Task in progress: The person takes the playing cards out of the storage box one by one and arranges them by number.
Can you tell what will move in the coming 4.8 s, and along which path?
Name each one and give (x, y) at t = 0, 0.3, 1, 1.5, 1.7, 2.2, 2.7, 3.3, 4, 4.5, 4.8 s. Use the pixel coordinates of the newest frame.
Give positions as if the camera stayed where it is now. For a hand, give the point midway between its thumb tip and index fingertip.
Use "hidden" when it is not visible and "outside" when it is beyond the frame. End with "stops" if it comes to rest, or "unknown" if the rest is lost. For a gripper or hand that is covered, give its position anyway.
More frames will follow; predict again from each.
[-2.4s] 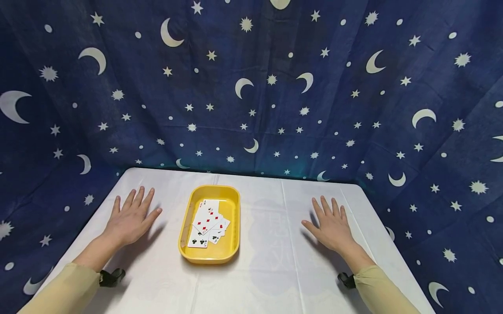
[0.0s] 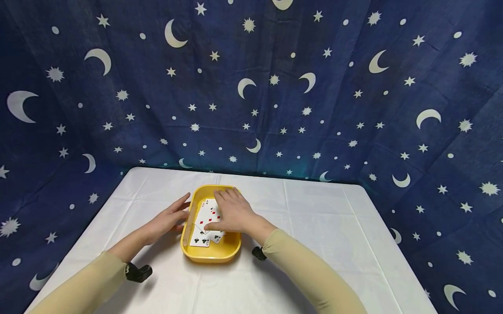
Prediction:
five of diamonds card: (208, 220) (208, 220) (208, 220) (210, 219) (211, 219) (210, 218) (218, 211) (252, 197) (275, 210) (277, 213) (278, 214)
right hand: (210, 210) (209, 216) (210, 224) (211, 225) (212, 226) (213, 223) (219, 213) (255, 199) (277, 212) stops

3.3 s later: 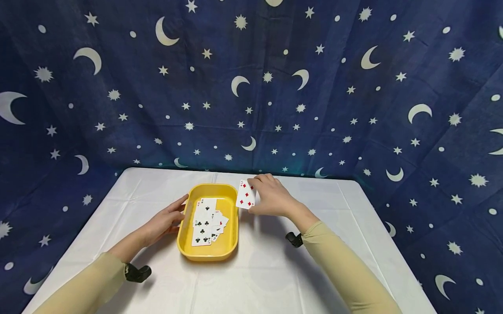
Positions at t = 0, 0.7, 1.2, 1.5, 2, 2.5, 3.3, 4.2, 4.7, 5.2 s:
five of diamonds card: (247, 194) (270, 208) (273, 210) (274, 211) (273, 211) (273, 211) hidden (273, 210) stops
right hand: (250, 196) (273, 209) (276, 211) (276, 212) (276, 211) (277, 210) (254, 200) (213, 219) (208, 230) (208, 235)

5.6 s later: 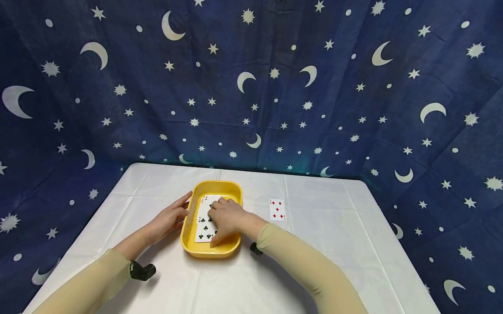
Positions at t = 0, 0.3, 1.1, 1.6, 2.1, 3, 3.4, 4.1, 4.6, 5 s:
five of clubs card: (205, 229) (205, 228) (208, 224) (215, 213) (236, 202) (282, 198) (295, 203) (297, 211) stops
right hand: (211, 233) (211, 233) (212, 228) (220, 217) (240, 204) (287, 200) (301, 205) (301, 212) stops

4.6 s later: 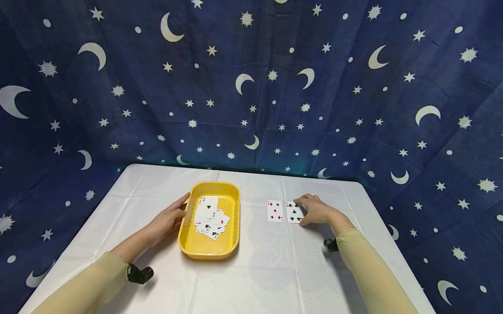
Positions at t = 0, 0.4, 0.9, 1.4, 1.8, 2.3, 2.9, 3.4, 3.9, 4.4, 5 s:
right hand: (298, 214) (298, 214) (298, 208) (280, 194) (250, 192) (220, 199) (210, 205) (210, 210) (211, 213) stops

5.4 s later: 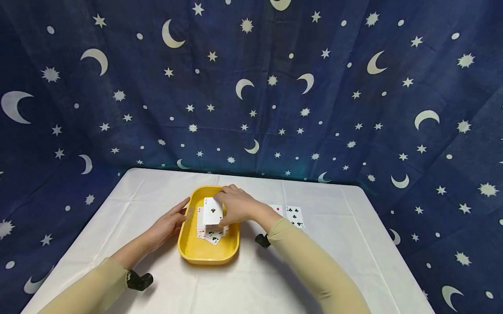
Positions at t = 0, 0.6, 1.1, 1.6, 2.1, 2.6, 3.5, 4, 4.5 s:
ace of clubs card: (213, 211) (248, 206) (273, 221) (281, 237) (281, 246) stops
right hand: (217, 213) (253, 207) (279, 222) (286, 238) (286, 247) (286, 248) (286, 247) (281, 233) (254, 214)

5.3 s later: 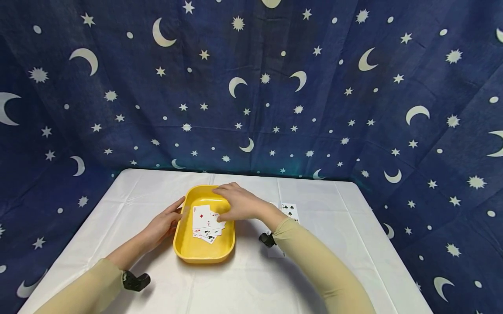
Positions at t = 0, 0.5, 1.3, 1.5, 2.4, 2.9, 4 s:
ace of diamonds card: (201, 216) (201, 216) (201, 216) (201, 217) (202, 216) (204, 211) (263, 210)
right hand: (215, 205) (206, 211) (206, 219) (205, 220) (205, 219) (208, 214) (268, 211)

